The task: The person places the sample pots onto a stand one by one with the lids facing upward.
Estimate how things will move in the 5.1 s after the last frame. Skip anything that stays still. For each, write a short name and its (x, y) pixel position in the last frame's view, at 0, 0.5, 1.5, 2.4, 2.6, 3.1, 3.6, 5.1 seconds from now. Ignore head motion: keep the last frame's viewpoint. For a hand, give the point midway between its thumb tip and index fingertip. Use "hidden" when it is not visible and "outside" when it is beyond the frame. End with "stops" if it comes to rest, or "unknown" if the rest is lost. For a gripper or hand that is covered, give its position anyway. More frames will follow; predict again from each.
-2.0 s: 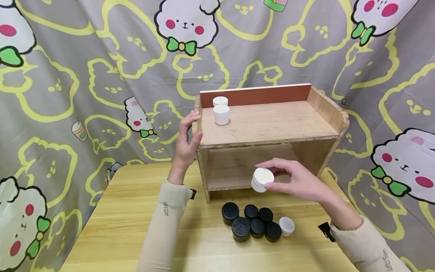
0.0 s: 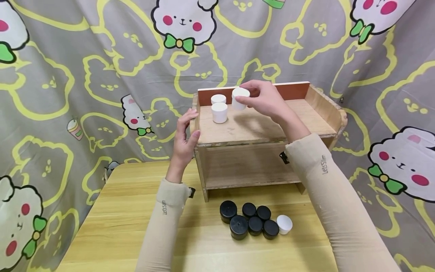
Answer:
right hand: (238, 92) (237, 91) (235, 96) (234, 97) (233, 97) (233, 97) (236, 96) (280, 166)

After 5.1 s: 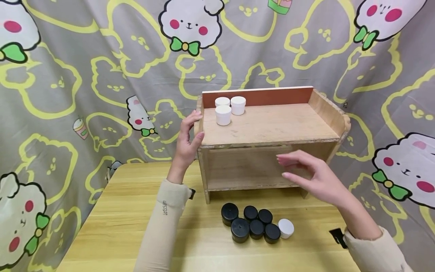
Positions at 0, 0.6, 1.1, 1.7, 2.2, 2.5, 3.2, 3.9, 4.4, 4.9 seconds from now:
small white sample pot: (285, 228) (285, 228) (285, 228) (286, 228) (287, 223) (287, 217) (288, 209) (284, 204) (280, 198) (280, 191)
right hand: (283, 169) (287, 207) (287, 223) (285, 229) (286, 225) (287, 218) (289, 210) (284, 204) (279, 200) (278, 191)

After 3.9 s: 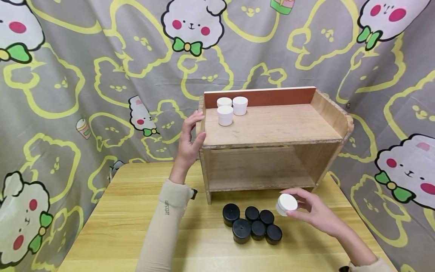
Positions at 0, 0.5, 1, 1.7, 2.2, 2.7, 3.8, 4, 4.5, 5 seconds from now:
small white sample pot: (286, 205) (282, 199) (282, 192) (277, 173) (274, 153) (262, 130) (244, 113) stops
right hand: (286, 205) (281, 200) (280, 192) (275, 173) (273, 150) (261, 126) (243, 109) stops

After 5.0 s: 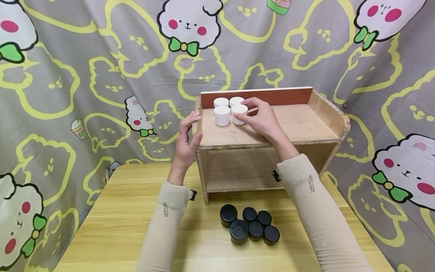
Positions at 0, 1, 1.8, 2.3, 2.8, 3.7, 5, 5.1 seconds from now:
right hand: (239, 110) (239, 110) (239, 111) (248, 112) (259, 126) (269, 190) (264, 216) (264, 216)

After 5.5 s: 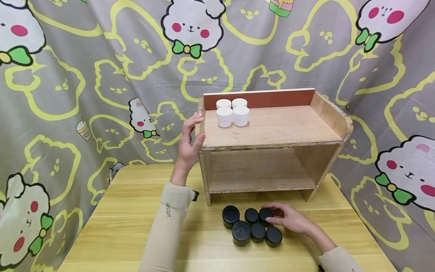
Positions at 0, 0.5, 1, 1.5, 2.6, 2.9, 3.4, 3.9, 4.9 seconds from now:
small black sample pot: (266, 216) (266, 216) (268, 212) (269, 207) (272, 188) (275, 179) (276, 153) (276, 125) (262, 103)
right hand: (265, 215) (265, 216) (267, 212) (268, 207) (271, 188) (274, 179) (278, 150) (276, 122) (262, 96)

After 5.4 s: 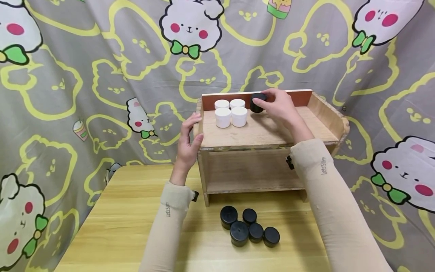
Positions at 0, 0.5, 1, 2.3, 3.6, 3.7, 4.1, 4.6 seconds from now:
right hand: (258, 96) (257, 98) (255, 100) (257, 99) (271, 137) (272, 147) (273, 184) (274, 215)

